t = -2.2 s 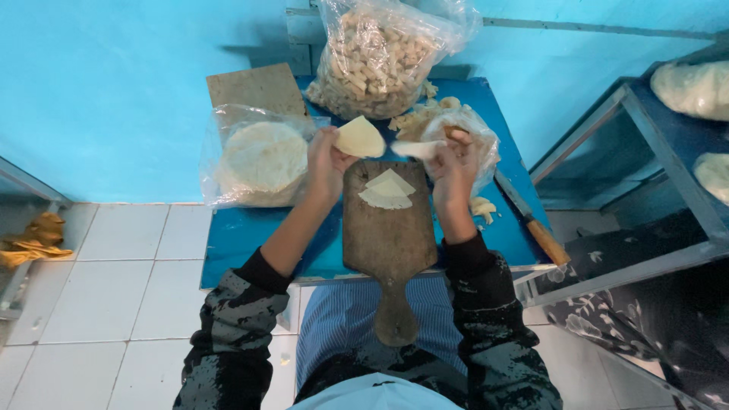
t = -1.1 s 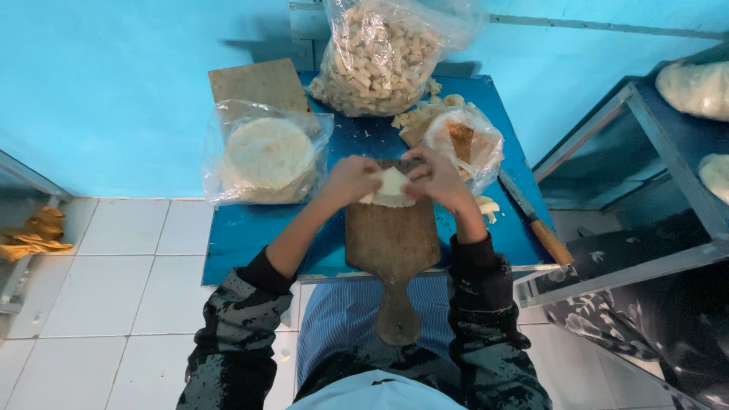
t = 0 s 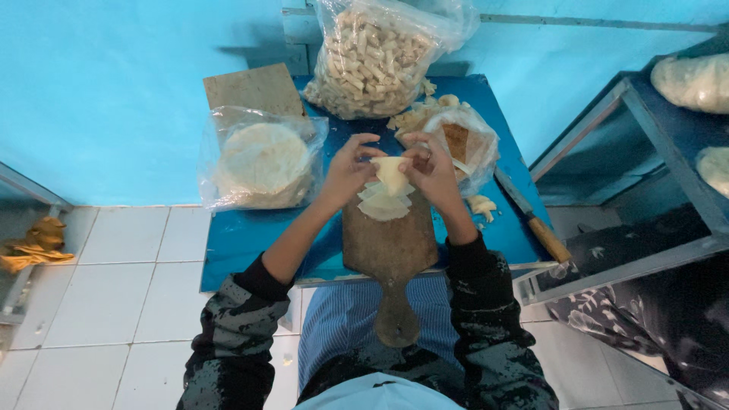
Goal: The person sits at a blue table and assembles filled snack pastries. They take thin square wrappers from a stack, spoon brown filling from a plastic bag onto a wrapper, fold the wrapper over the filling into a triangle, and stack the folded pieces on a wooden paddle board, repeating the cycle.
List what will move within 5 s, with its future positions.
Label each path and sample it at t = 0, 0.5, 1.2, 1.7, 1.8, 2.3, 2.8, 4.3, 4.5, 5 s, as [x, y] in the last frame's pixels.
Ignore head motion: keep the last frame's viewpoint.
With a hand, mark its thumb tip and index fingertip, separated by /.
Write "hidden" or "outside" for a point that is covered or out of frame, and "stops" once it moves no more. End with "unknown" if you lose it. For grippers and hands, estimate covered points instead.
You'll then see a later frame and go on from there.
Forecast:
pale wedge-shaped pastry wrapper: [391, 173] [383, 170] [386, 177] [366, 140] [356, 138] [362, 203] [362, 203] [373, 188] [387, 181] [389, 193]
pale wedge-shaped pastry wrapper: [391, 173] [385, 170] [391, 178] [418, 143] [430, 147] [405, 163] [390, 182] [388, 223] stops
left hand: [378, 164]/[378, 138] [380, 160]/[381, 156] [381, 158]/[380, 159] [337, 129]/[343, 129] [328, 126]/[336, 126] [381, 150]/[399, 173] [383, 169]/[405, 187] [379, 168]/[370, 156] [383, 171]/[377, 147] [389, 193]/[382, 188]
right hand: [399, 167]/[407, 138] [382, 177]/[392, 147] [397, 167]/[406, 139] [446, 146]/[459, 131] [456, 144]/[469, 131] [411, 164]/[408, 147] [403, 168]/[398, 146] [395, 181]/[392, 160] [396, 180]/[398, 146] [401, 194]/[397, 156]

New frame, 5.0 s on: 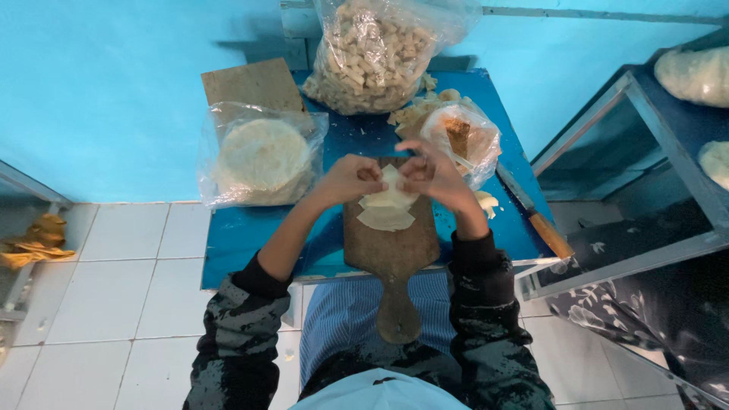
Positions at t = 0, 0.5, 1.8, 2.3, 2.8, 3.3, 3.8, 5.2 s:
pale wedge-shaped pastry wrapper: [390, 188] [387, 223] [392, 231] stops
left hand: [389, 188]/[382, 183] [376, 228]/[374, 204] [380, 170]/[366, 166] [386, 173]/[374, 168] [388, 221]/[389, 177] stops
right hand: [401, 189]/[397, 151] [404, 225]/[389, 197] [492, 224]/[481, 206] [494, 220]/[486, 205] [422, 227]/[398, 207] [419, 230]/[398, 208] [420, 214]/[402, 192] [419, 199]/[402, 177]

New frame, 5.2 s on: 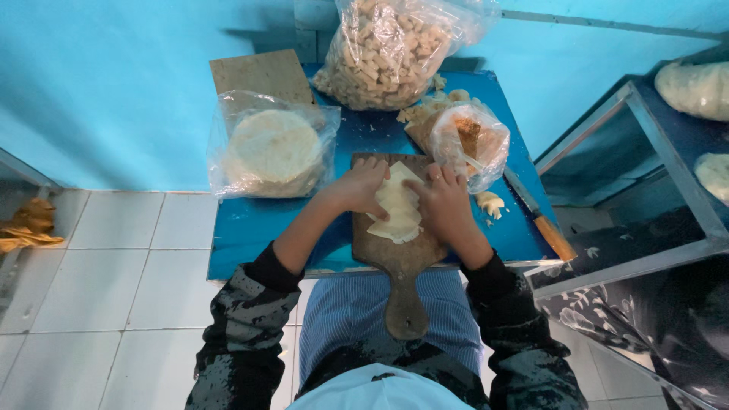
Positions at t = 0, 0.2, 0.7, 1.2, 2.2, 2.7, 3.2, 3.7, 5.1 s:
small clear plastic spoon: [470, 162] [470, 162] [470, 162] [470, 162] [481, 153] [486, 150] [484, 148] [485, 140] [408, 220]
left hand: [383, 222]/[384, 177] [382, 222]/[384, 178] [381, 221]/[383, 177] [381, 222]/[383, 177] [379, 220]/[381, 175] [380, 219]/[381, 173] [380, 218]/[381, 173] [381, 218]/[381, 172] [366, 231]/[362, 225]
right hand: [420, 200]/[404, 178] [417, 196]/[401, 170] [414, 184]/[395, 159] [412, 170]/[401, 162] [479, 155]/[500, 137] [470, 148]/[489, 127] [482, 144]/[504, 125] [517, 145]/[540, 131] [440, 218]/[456, 198]

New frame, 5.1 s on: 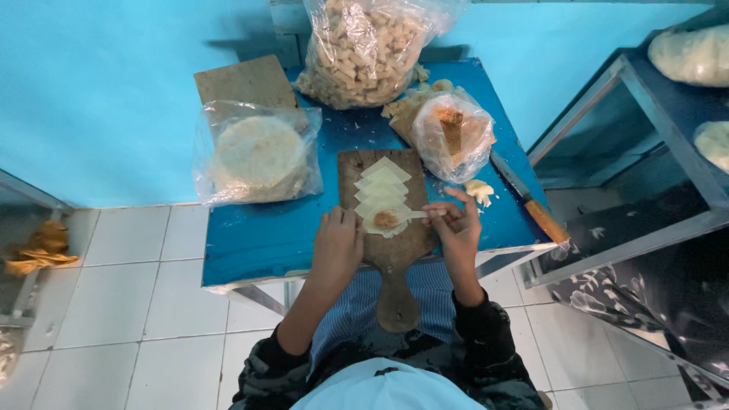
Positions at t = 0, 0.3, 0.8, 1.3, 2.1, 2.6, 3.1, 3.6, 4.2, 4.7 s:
small clear plastic spoon: [402, 216] [399, 213] [397, 217] [463, 180] [453, 145] stops
left hand: [362, 230]/[357, 224] [360, 224]/[357, 215] [363, 219]/[354, 205] [368, 217]/[363, 209] [374, 228]/[370, 212] [375, 229]/[369, 212] [373, 231]/[369, 213] [373, 231]/[372, 213] [377, 228]/[373, 210] [377, 229]/[374, 207]
right hand: [434, 212]/[448, 191] [432, 219]/[446, 199] [433, 223]/[442, 211] [489, 196]/[510, 187] [403, 227]/[410, 201] [414, 241]/[408, 210] [408, 243]/[402, 218] [403, 226]/[415, 199] [393, 229]/[404, 206] [391, 235]/[395, 214]

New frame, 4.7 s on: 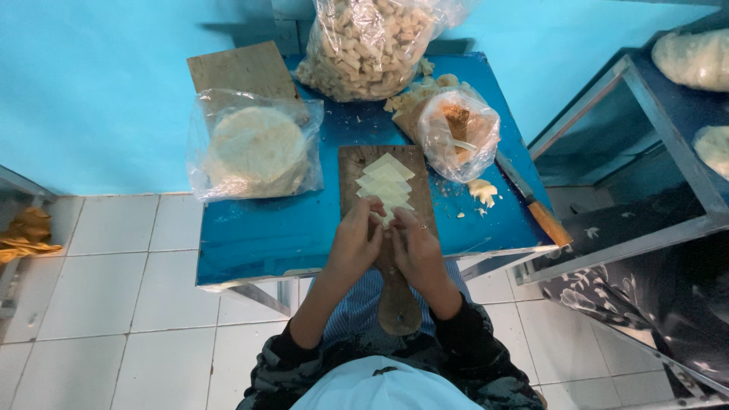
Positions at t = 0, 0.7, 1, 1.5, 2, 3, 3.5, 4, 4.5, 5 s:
pale wedge-shaped pastry wrapper: [387, 218] [384, 213] [386, 213] [385, 215] [385, 215] [382, 213] [381, 210] [379, 210] [374, 207] [383, 194]
left hand: [380, 225]/[378, 204] [379, 230]/[379, 199] [382, 229]/[381, 200] [378, 229]/[381, 211] [378, 218]/[378, 213] [374, 217]/[376, 213] [371, 211]/[373, 207] [369, 210]/[370, 205] [362, 196]/[359, 175] [387, 200]/[371, 168]
right hand: [393, 231]/[398, 211] [392, 233]/[389, 205] [392, 228]/[394, 195] [389, 220]/[392, 188] [389, 218]/[390, 186] [394, 216]/[385, 176] [387, 212]/[386, 180] [384, 212]/[383, 191] [379, 199]/[376, 166] [392, 197]/[401, 155]

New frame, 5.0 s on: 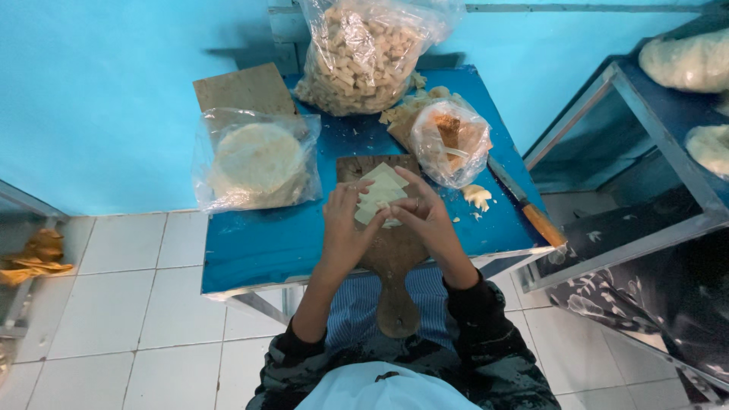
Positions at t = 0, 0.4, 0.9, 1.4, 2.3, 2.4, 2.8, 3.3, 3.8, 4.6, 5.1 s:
pale wedge-shaped pastry wrapper: [384, 207] [490, 25] hidden hidden hidden hidden hidden hidden hidden hidden hidden
small clear plastic spoon: [453, 151] [453, 149] [453, 147] [453, 145] [478, 142] [474, 147] [409, 202] [406, 209] [406, 209] [404, 212] [427, 198]
left hand: [387, 213]/[370, 182] [383, 206]/[362, 182] [374, 221]/[359, 207] [365, 213]/[356, 205] [364, 212]/[359, 204] [364, 212]/[359, 204] [364, 214]/[359, 204] [367, 219]/[362, 207] [366, 218]/[362, 207] [368, 219]/[364, 208] [371, 220]/[369, 207]
right hand: [393, 209]/[400, 168] [466, 39]/[519, 13] [453, 142]/[469, 126] [464, 140]/[464, 127] [510, 144]/[526, 130] [509, 150]/[526, 137] [445, 199]/[454, 181] [440, 209]/[449, 192] [439, 210]/[449, 194] [441, 215]/[450, 200] [465, 204]/[479, 191]

